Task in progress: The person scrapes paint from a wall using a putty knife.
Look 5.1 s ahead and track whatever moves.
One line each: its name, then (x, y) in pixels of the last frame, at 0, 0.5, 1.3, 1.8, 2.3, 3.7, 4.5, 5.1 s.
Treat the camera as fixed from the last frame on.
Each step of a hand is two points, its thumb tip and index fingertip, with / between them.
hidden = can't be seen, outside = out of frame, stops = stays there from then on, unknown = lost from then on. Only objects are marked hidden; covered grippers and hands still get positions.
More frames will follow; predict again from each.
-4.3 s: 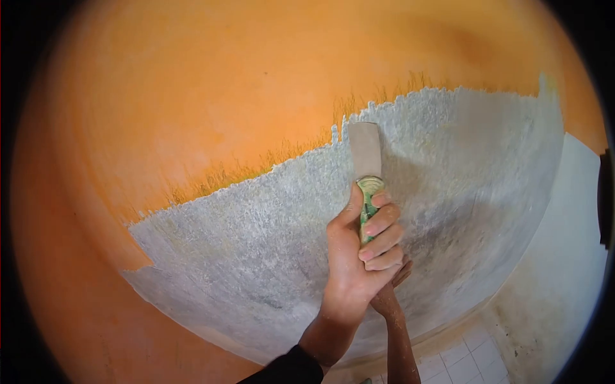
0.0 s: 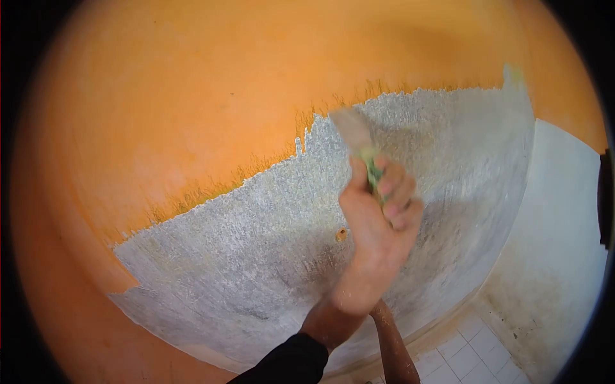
putty knife with green handle: (365, 154) (368, 161) (362, 160) (363, 151) (335, 170) (325, 169) (315, 207) (319, 203)
left hand: (349, 148)/(374, 158) (356, 155)/(376, 168) (351, 157)/(369, 171) (351, 152)/(363, 165) (325, 173)/(339, 186) (313, 177)/(326, 191) (300, 210)/(313, 223) (308, 209)/(323, 221)

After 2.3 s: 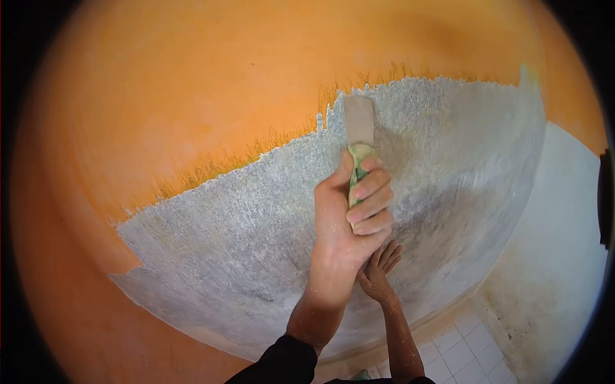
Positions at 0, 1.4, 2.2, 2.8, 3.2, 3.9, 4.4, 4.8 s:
putty knife with green handle: (361, 148) (352, 145) (337, 185) (342, 181) (340, 175) (339, 140) (342, 151) (340, 162)
left hand: (350, 150)/(367, 164) (337, 154)/(352, 168) (321, 188)/(336, 202) (329, 187)/(346, 200) (329, 179)/(347, 193) (327, 154)/(347, 167) (329, 155)/(346, 172) (330, 163)/(345, 180)

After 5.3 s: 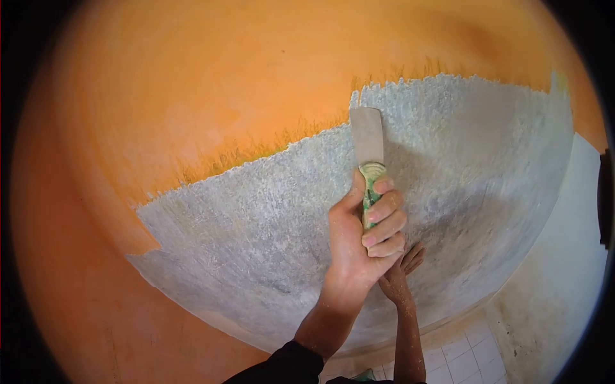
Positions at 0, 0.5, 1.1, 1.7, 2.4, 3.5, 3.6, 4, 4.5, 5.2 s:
putty knife with green handle: (372, 167) (379, 153) (365, 171) (358, 177) (357, 162) (362, 157) (367, 142) (362, 160) (358, 160) (357, 181)
left hand: (359, 162)/(378, 180) (363, 158)/(384, 173) (353, 175)/(372, 189) (344, 180)/(361, 196) (342, 165)/(361, 182) (350, 158)/(367, 175) (351, 157)/(368, 172) (350, 164)/(366, 179) (350, 155)/(368, 169) (347, 184)/(363, 199)

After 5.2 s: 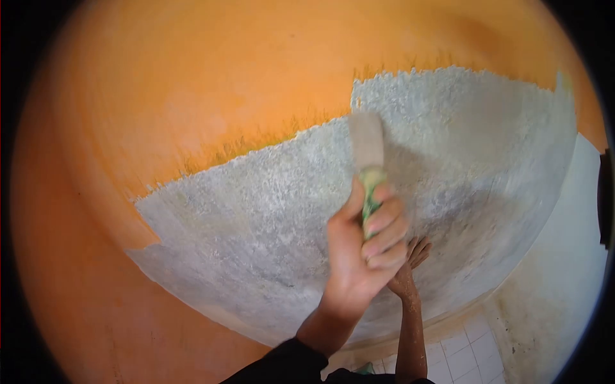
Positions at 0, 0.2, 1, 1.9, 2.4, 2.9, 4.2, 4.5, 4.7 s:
putty knife with green handle: (372, 172) (372, 164) (372, 170) (364, 177) (364, 158) (361, 136) (361, 151) (358, 160) (358, 161)
left hand: (360, 174)/(379, 190) (355, 173)/(377, 188) (352, 182)/(376, 199) (349, 173)/(370, 189) (351, 160)/(372, 175) (342, 151)/(367, 165) (349, 154)/(368, 170) (346, 158)/(362, 176) (345, 156)/(363, 172)

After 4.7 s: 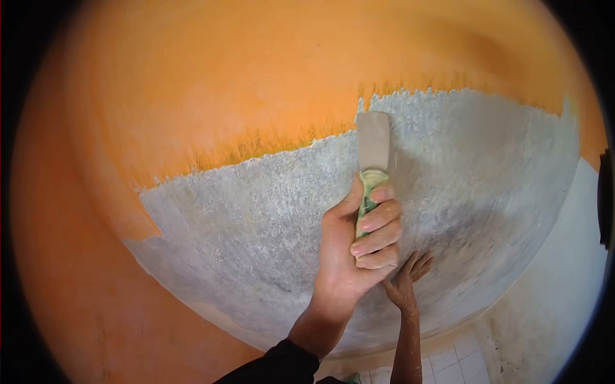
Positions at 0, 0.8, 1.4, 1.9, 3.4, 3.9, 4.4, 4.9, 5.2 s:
putty knife with green handle: (374, 174) (381, 172) (387, 150) (368, 202) (391, 178) (392, 164) (390, 157) (382, 170) (380, 175)
left hand: (361, 167)/(379, 184) (366, 167)/(386, 184) (364, 158)/(386, 176) (354, 210)/(385, 212) (213, 277)/(199, 263) unknown

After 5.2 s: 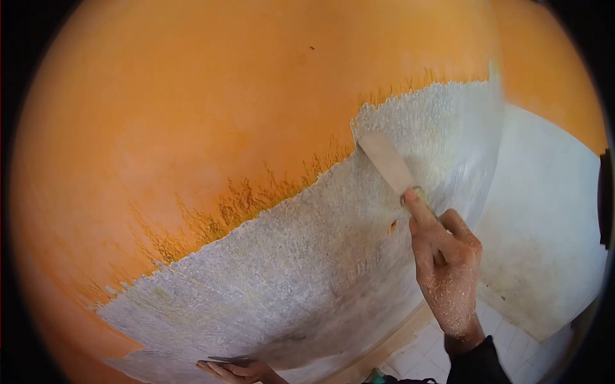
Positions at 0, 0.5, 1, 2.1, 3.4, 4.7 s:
putty knife with green handle: (410, 193) (408, 209) (405, 201) (418, 160) (395, 218) (399, 190)
right hand: (420, 228)/(411, 188) (418, 237)/(413, 204) (413, 226)/(406, 193) (423, 196)/(417, 164) (404, 250)/(398, 216) (405, 239)/(398, 195)

